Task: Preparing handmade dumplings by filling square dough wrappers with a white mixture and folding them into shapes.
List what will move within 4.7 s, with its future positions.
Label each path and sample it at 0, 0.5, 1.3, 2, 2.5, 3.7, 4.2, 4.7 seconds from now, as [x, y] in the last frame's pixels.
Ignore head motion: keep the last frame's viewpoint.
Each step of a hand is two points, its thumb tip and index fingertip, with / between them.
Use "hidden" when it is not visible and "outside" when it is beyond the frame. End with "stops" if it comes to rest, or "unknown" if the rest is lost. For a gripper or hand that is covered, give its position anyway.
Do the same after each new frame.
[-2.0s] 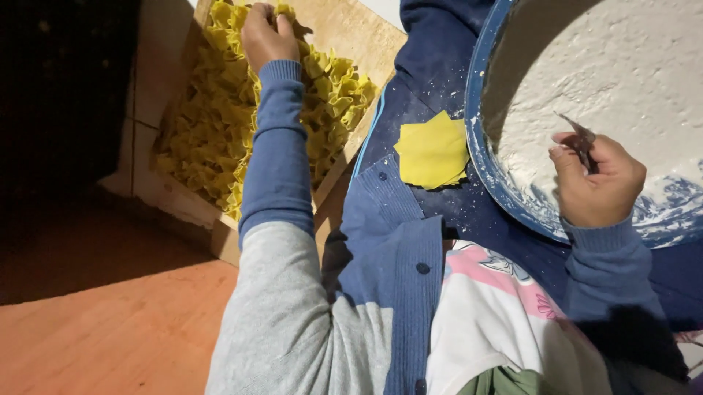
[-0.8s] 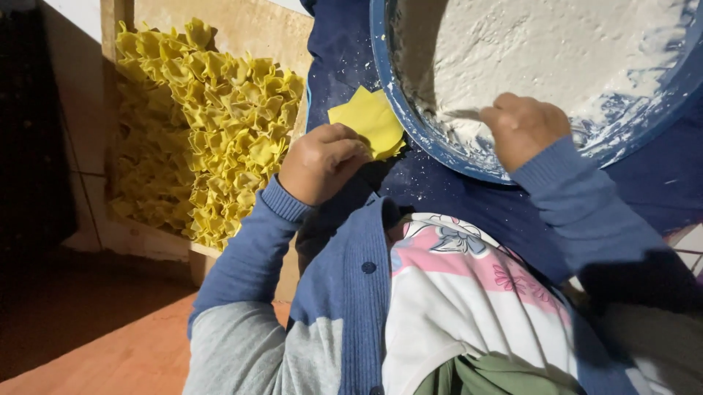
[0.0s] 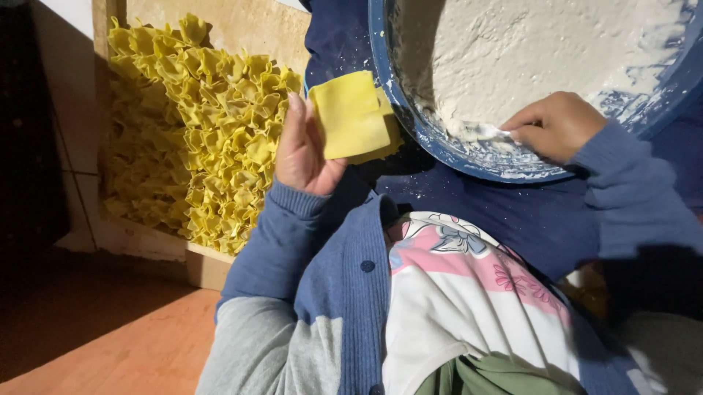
metal fork: [494, 134] [463, 98] [447, 115] [462, 129] [490, 112] [507, 97] [484, 92] [457, 91]
yellow square dough wrapper: [349, 114] [428, 99] [412, 87] [433, 110] [434, 120] [448, 124] [456, 111] [413, 106]
left hand: [290, 100]/[338, 84] [394, 87]/[420, 80] [374, 87]/[407, 53] [394, 82]/[447, 85] [411, 101]/[443, 86] [431, 124]/[437, 105] [444, 127]/[446, 102] [409, 125]/[405, 98]
right hand: [520, 137]/[506, 133] [482, 127]/[479, 109] [476, 134]/[466, 121] [456, 114]/[461, 111] [465, 107]/[465, 110] [477, 112]/[476, 118] [459, 117]/[467, 107] [454, 123]/[452, 100]

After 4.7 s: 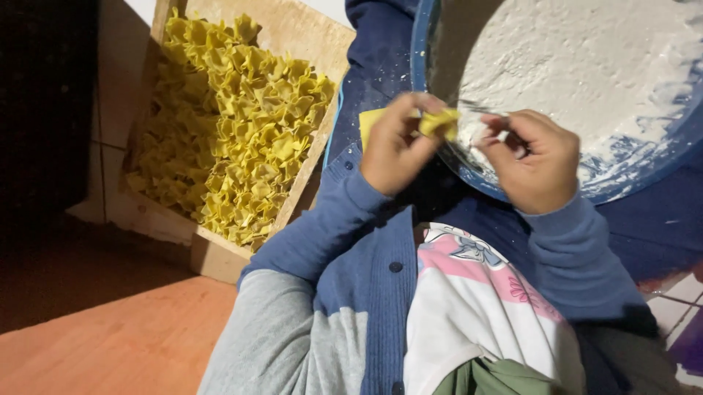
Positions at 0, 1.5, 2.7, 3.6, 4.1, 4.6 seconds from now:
metal fork: [489, 112] [519, 123] [528, 161] [513, 159] [508, 159] [460, 125]
yellow square dough wrapper: [371, 126] [401, 127] [407, 129] [373, 116] [354, 98] [440, 114]
left hand: [438, 139]/[439, 112] [418, 161]/[411, 155] [404, 146]/[399, 142] [338, 100]/[350, 95] [317, 84]/[348, 79] [398, 96]/[426, 88]
right hand: [482, 141]/[483, 119] [535, 148]/[535, 132] [550, 163]/[542, 160] [533, 159]/[527, 156] [530, 166]/[516, 158] [473, 138]/[473, 125]

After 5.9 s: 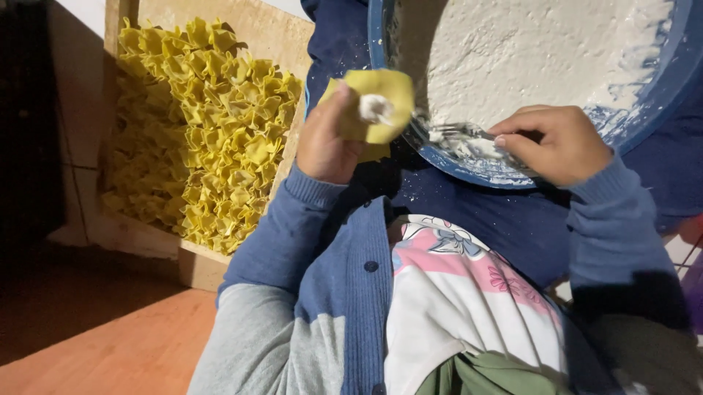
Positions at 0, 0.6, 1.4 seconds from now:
metal fork: [475, 133] [477, 117] [455, 162]
yellow square dough wrapper: [376, 106] [407, 149] [428, 116]
left hand: [341, 91]/[358, 94] [382, 112]/[407, 125] [386, 85]/[438, 86]
right hand: [506, 145]/[493, 134] [498, 119]/[490, 110] [455, 146]/[446, 131]

